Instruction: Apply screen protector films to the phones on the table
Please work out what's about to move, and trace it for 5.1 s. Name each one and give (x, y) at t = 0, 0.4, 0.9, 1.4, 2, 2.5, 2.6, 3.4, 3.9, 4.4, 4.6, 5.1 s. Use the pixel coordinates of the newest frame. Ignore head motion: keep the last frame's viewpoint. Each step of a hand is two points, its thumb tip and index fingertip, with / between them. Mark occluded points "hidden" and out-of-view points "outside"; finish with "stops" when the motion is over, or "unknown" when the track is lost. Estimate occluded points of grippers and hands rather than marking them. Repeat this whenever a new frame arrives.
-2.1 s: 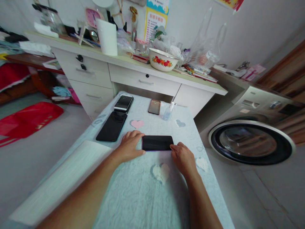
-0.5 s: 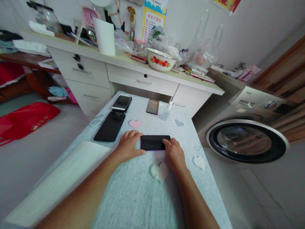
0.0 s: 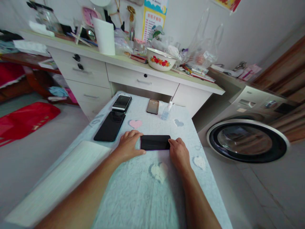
black phone with purple-pink edges: (156, 142) (156, 142) (157, 142) (159, 141) (156, 140) (155, 141) (155, 141) (154, 141) (152, 142) (154, 139) (155, 138) (169, 136)
small orange wiping cloth: hidden hidden hidden hidden hidden hidden hidden (172, 154) (169, 159) (168, 158) (168, 158) (181, 156)
left hand: (143, 151)/(143, 136) (144, 151)/(144, 137) (143, 151)/(144, 137) (143, 149)/(145, 134) (140, 145)/(139, 140) (139, 143)/(138, 141) (139, 144)/(138, 141) (141, 137)/(140, 131) (141, 133)/(139, 129) (147, 135)/(147, 129) (149, 135)/(147, 132) (166, 140)/(163, 132)
right hand: (172, 143)/(168, 141) (172, 140)/(170, 142) (174, 140)/(173, 141) (175, 140)/(174, 137) (173, 141)/(173, 139) (171, 144)/(170, 140) (171, 144)/(170, 141) (171, 148)/(166, 141) (166, 154)/(161, 143) (164, 153)/(161, 139) (166, 152)/(162, 138) (179, 148)/(175, 137)

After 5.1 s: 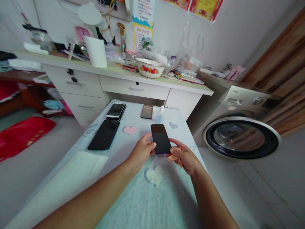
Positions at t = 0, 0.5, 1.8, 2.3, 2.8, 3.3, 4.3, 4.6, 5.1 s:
black phone with purple-pink edges: (161, 139) (176, 131) (179, 127) stops
black phone with dark edges: (104, 134) (104, 134) (104, 134) (104, 134) (104, 134) (104, 134) (107, 131) (108, 133) (139, 145)
small orange wiping cloth: (173, 157) (184, 147) (185, 139) (184, 139) (184, 139) (181, 140) (159, 149) stops
left hand: (158, 143)/(156, 136) (173, 137)/(174, 132) (178, 137)/(177, 132) (177, 135)/(176, 132) (175, 133)/(176, 133) (170, 143)/(171, 137) (111, 141)/(100, 133) (114, 140)/(98, 130) (138, 157)/(130, 138)
right hand: (170, 149)/(168, 140) (183, 140)/(181, 135) (184, 135)/(183, 133) (185, 137)/(183, 132) (186, 137)/(184, 132) (182, 133)/(180, 133) (157, 146)/(157, 144) (157, 148)/(157, 145) (156, 145)/(156, 144)

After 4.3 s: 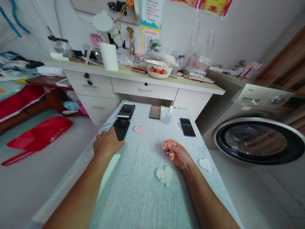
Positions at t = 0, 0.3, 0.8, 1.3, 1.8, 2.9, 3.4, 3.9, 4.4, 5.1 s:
black phone with dark edges: (119, 130) (120, 132) (149, 144) (157, 151) (158, 156) (156, 157) (149, 157) stops
long white paper packet: (76, 184) (76, 184) (76, 184) (76, 184) (76, 184) (76, 184) (76, 184) (83, 182) (83, 184) (82, 185)
left hand: (123, 140)/(113, 132) (126, 139)/(111, 129) (148, 156)/(141, 137) (157, 165)/(151, 144) (156, 174)/(154, 150) (154, 174)/(150, 156) (139, 175)/(141, 157) (107, 177)/(101, 160) (106, 178)/(98, 160) (100, 175)/(97, 163)
right hand: (167, 146)/(167, 144) (167, 148)/(167, 145) (166, 145)/(165, 144) (164, 145)/(162, 144) (164, 147)/(160, 145) (163, 151)/(157, 150) (158, 154)/(151, 153) (157, 155)/(151, 154) stops

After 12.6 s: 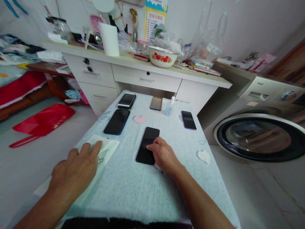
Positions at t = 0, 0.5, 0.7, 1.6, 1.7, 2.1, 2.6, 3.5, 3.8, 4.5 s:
long white paper packet: (83, 165) (82, 166) (77, 167) stops
left hand: (95, 154)/(99, 145) (107, 157)/(104, 146) (129, 150)/(132, 142) (143, 128)/(148, 128) (142, 128)/(148, 127) (143, 129)/(147, 127) (143, 128)/(145, 125) (143, 128)/(146, 126) (142, 128)/(147, 127) (140, 129)/(148, 127)
right hand: (153, 150)/(146, 149) (153, 150)/(147, 149) (153, 151)/(146, 152) (160, 139)/(155, 135) (161, 136)/(156, 134) (156, 132)/(152, 131) (151, 130)/(145, 129) (151, 129)/(146, 129) (149, 132)/(144, 132) (147, 146)/(140, 148)

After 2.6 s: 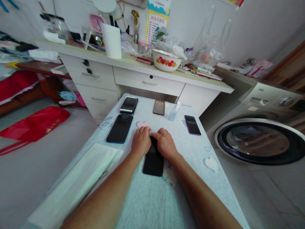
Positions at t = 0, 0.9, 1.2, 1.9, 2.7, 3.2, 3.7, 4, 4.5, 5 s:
right hand: (157, 137)/(151, 136) (157, 137)/(151, 136) (155, 139)/(149, 139) (154, 156)/(147, 158) (154, 161)/(144, 166) (156, 144)/(148, 144) (158, 137)/(150, 135) (164, 137)/(157, 135) (169, 141)/(161, 137) (169, 148)/(160, 148)

